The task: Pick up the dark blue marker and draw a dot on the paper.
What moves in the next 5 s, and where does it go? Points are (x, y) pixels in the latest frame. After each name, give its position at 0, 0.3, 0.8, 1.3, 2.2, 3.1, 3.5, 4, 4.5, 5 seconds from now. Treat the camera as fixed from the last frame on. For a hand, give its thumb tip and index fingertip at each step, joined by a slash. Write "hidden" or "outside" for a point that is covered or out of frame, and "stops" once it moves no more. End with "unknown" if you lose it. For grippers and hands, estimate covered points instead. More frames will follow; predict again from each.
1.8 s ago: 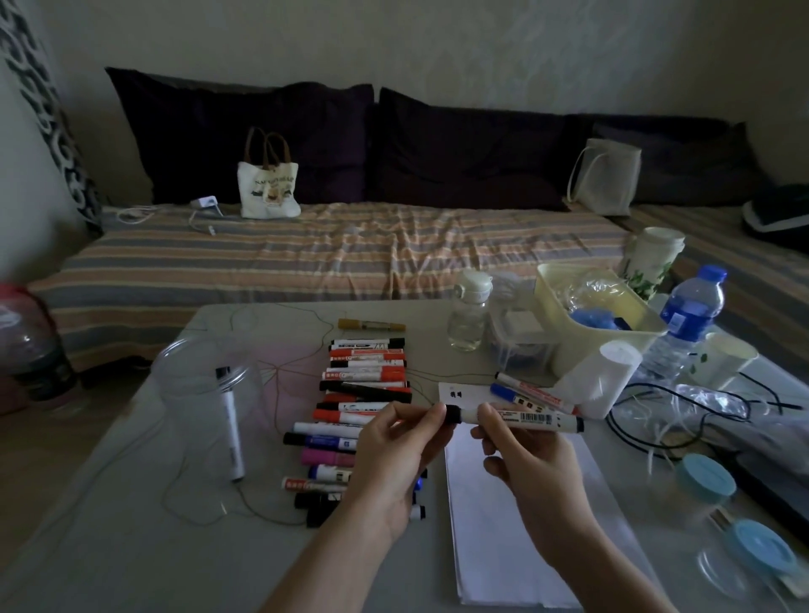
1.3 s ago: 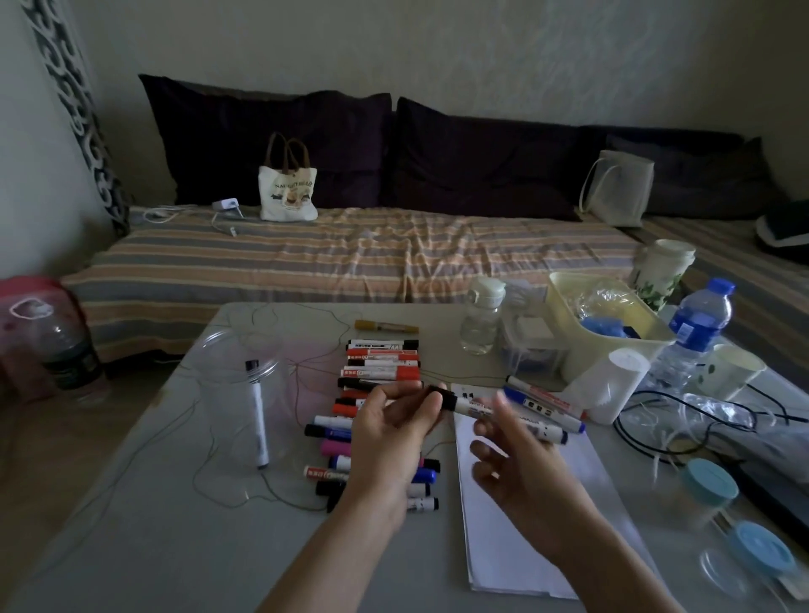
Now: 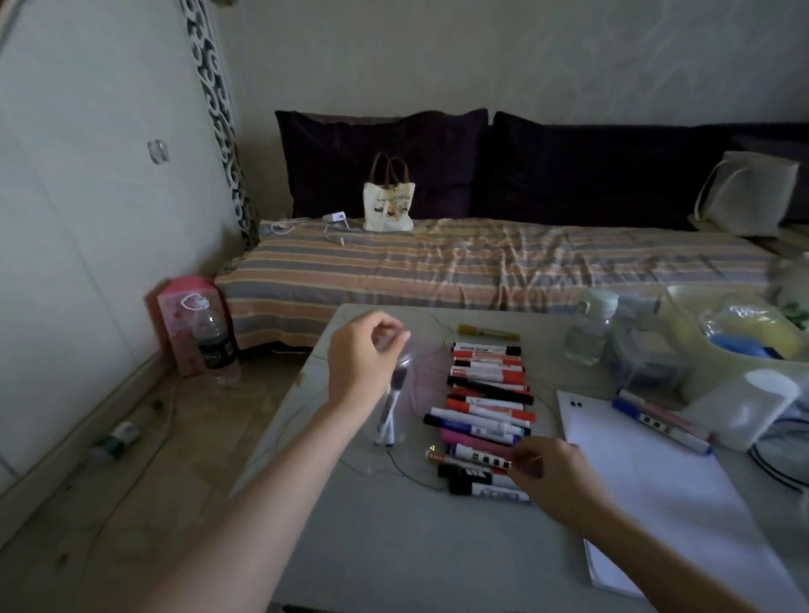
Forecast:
white marker with black cap: (478, 475) (491, 482) (529, 451) (604, 436) (676, 408) (630, 386) (630, 386) (628, 387) (629, 388) (640, 386)
left hand: (406, 332)/(400, 331) (467, 459)/(467, 447) (502, 436)/(506, 426) (532, 383)/(540, 393) (586, 432)/(590, 419) (583, 432)/(593, 420) (584, 432)/(594, 419) (584, 433)/(594, 421) (568, 424)/(597, 414) (551, 389)/(548, 378)
right hand: (509, 470)/(502, 463) (502, 501)/(502, 480) (540, 460)/(537, 466) (602, 442)/(599, 455) (641, 395)/(634, 398) (593, 393)/(600, 412) (594, 394)/(601, 412) (594, 394)/(600, 414) (595, 395)/(600, 414) (605, 385)/(601, 389)

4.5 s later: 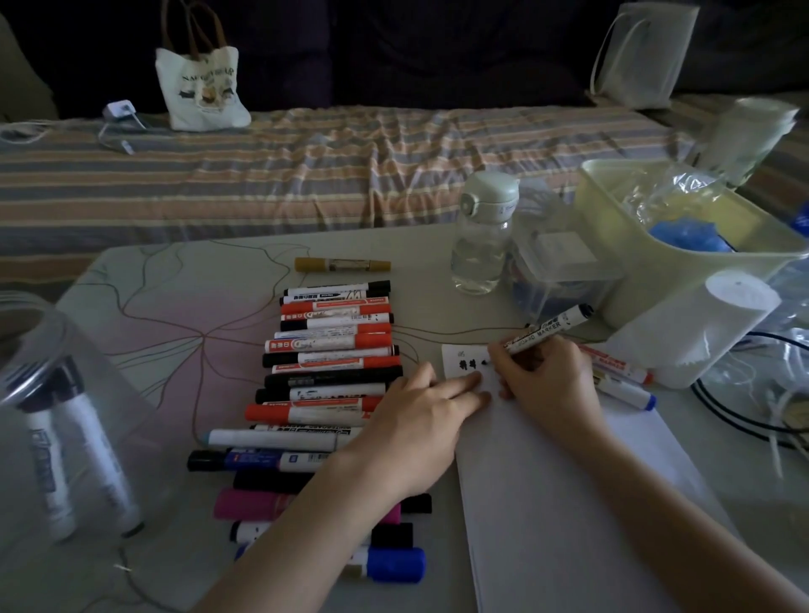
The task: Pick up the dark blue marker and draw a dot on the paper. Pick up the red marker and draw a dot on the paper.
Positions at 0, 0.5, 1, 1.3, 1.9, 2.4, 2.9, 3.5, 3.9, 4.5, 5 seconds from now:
white marker with black cap: (544, 331) (559, 332) (586, 426) (589, 444) (602, 477) (621, 399) (618, 409) stops
red marker: outside outside outside outside outside outside outside outside outside (538, 556) (509, 478)
left hand: (456, 402)/(498, 376) (416, 367)/(411, 343) (405, 417)/(408, 395) (443, 446)/(446, 416) (464, 450)/(464, 420) (421, 463)/(431, 430) (322, 610)/(332, 576) outside (264, 553)/(275, 518) (449, 416)/(471, 398) (446, 386)/(452, 385)
right hand: (495, 343)/(503, 370) (508, 332)/(503, 337) (532, 395)/(500, 425) (521, 428)/(501, 447) (599, 421)/(558, 473) (608, 402)/(610, 386) (427, 510)/(431, 483) outside (387, 547)/(399, 536) (515, 479)/(475, 509) (497, 458)/(481, 457)

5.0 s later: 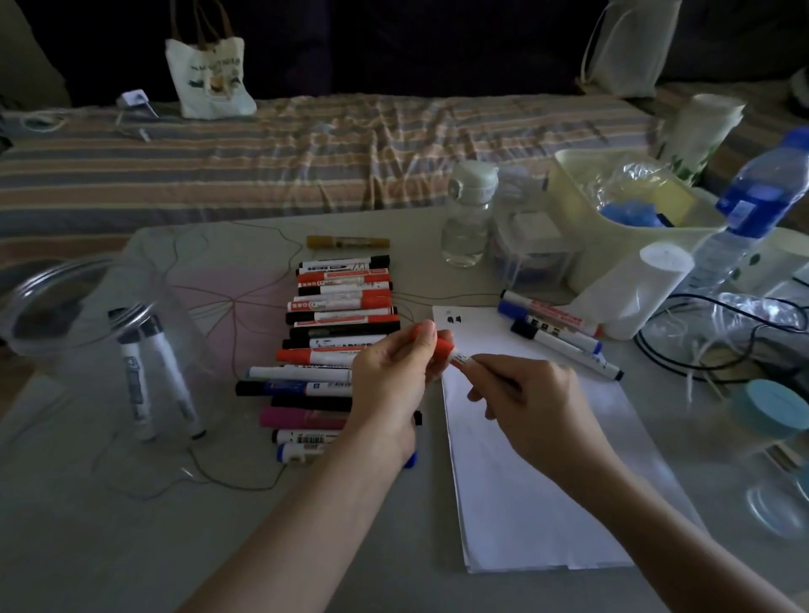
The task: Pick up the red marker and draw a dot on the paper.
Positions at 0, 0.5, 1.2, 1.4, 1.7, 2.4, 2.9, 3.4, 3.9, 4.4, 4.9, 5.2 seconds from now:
red marker: (465, 361) (475, 368) (547, 344) (571, 314) (517, 298) (513, 296) (512, 298) (513, 298) (521, 294) (497, 352) (495, 373) (488, 379)
left hand: (431, 325)/(437, 326) (451, 343)/(452, 328) (456, 346)/(461, 327) (458, 343)/(461, 330) (457, 355)/(460, 335) (456, 357)/(457, 341) (457, 357)/(458, 340) (459, 357)/(458, 339) (458, 355)/(458, 339) (362, 348)/(367, 342) (350, 381)/(367, 364) (364, 389)/(381, 371)
right hand: (466, 370)/(457, 375) (475, 379)/(469, 365) (560, 336)/(548, 304) (534, 320)/(525, 306) (484, 296)/(479, 305) (479, 300)/(478, 319) (477, 302)/(476, 317) (479, 303)/(479, 319) (485, 299)/(487, 312) (471, 332)/(446, 353) (466, 363)/(443, 381) (452, 390)/(433, 393)

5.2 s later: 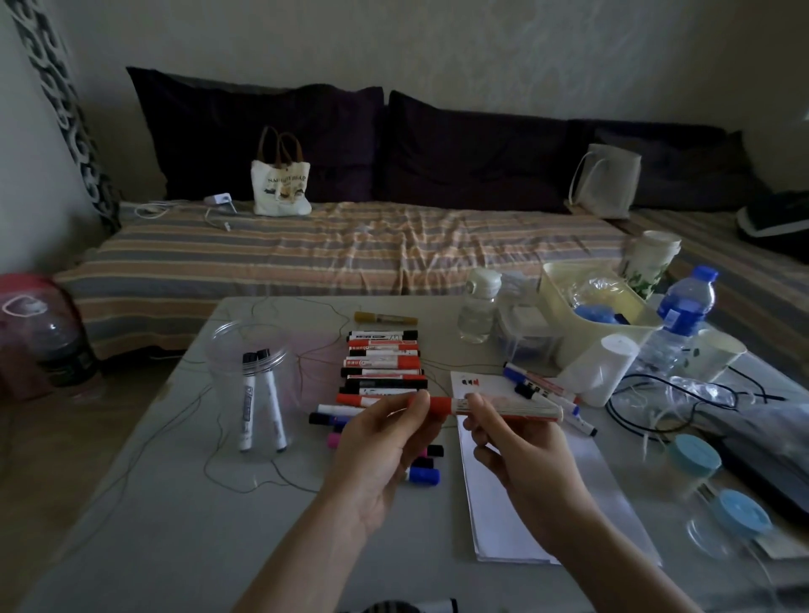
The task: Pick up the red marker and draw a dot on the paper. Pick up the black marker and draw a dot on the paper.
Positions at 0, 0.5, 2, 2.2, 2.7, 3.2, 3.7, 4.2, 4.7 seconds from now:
red marker: (493, 408) (470, 408) (275, 393) stops
black and white marker with black grip: (427, 607) (427, 607) (427, 607) outside (389, 480) (468, 406) (543, 370) (529, 364) (520, 359)
left hand: (428, 398)/(431, 396) (422, 400)/(422, 392) (325, 607)/(337, 572) outside/(353, 600) (374, 472)/(381, 456) (428, 370)/(441, 374) (472, 392)/(474, 395) (481, 404)/(475, 404) (490, 413)/(476, 402)
right hand: (475, 398)/(463, 407) (451, 401)/(440, 408) (413, 517)/(405, 513) (412, 525)/(405, 523) (408, 479)/(393, 480) (477, 424)/(473, 445) (555, 371)/(551, 339) (495, 367)/(495, 366) (488, 368)/(491, 383)

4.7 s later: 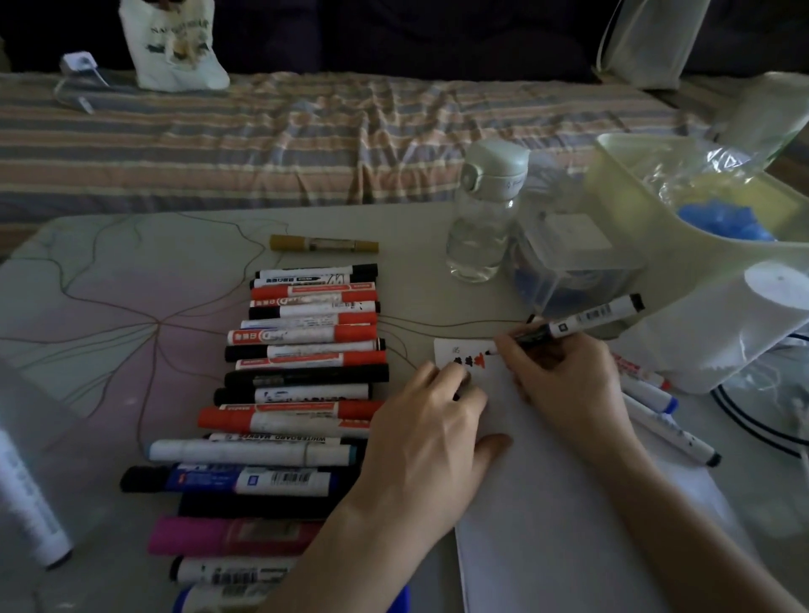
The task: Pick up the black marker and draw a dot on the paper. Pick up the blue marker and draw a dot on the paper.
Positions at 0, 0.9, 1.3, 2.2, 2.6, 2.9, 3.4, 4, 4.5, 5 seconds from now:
black and white marker with black grip: (575, 321) (567, 320) (570, 323) (672, 333) (641, 365) (628, 372) (624, 426) (660, 421) (689, 463) (689, 463)
white marker with blue cap: (240, 600) (240, 600) (240, 600) (240, 600) (240, 600) (240, 600) (240, 600) (240, 600) (344, 590) (512, 485)
left hand: (512, 431)/(483, 402) (513, 434)/(488, 401) (507, 425)/(490, 394) (438, 328)/(453, 323) (466, 337)/(478, 327) (494, 351)/(499, 336) (491, 393)/(493, 365) outside/(347, 549) (348, 597)/(361, 562) (528, 521)/(497, 416)
right hand: (505, 333)/(510, 361) (501, 339)/(509, 351) (503, 340)/(506, 347) (602, 300)/(561, 318) (575, 338)/(561, 353) (578, 353)/(558, 361) (673, 402)/(600, 412) (683, 440)/(674, 424) (554, 483)/(545, 460) (541, 545)/(485, 546)

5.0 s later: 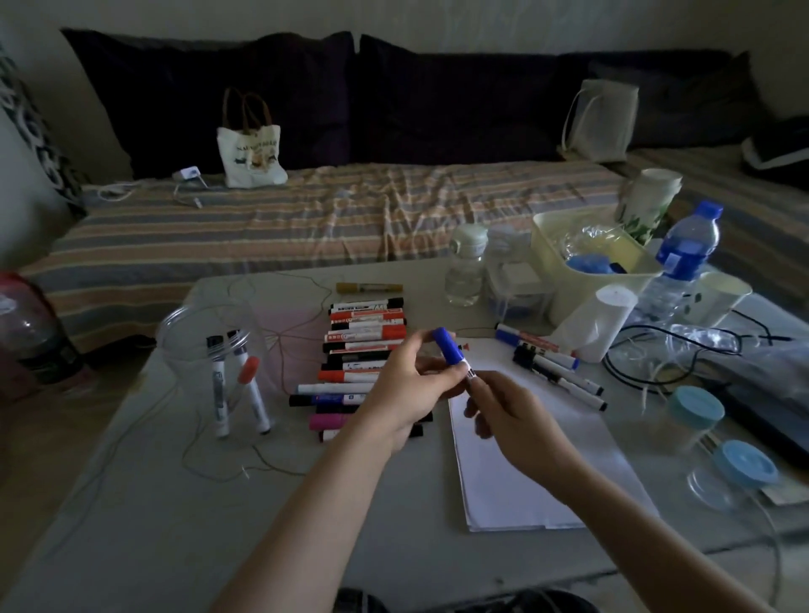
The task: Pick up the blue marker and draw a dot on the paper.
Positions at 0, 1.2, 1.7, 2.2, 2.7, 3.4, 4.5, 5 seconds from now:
white marker with blue cap: (463, 364) (489, 388) (500, 416) (533, 376) (548, 324) (508, 323) stops
left hand: (465, 367)/(455, 337) (466, 355)/(476, 357) (420, 339)/(432, 377) (466, 376)/(459, 373) (468, 366)/(463, 353) (459, 372)/(462, 356) stops
right hand: (471, 378)/(454, 386) (481, 386)/(484, 389) (494, 422)/(494, 417) (513, 375)/(496, 373) (517, 320)/(506, 336) (481, 331)/(484, 340) stops

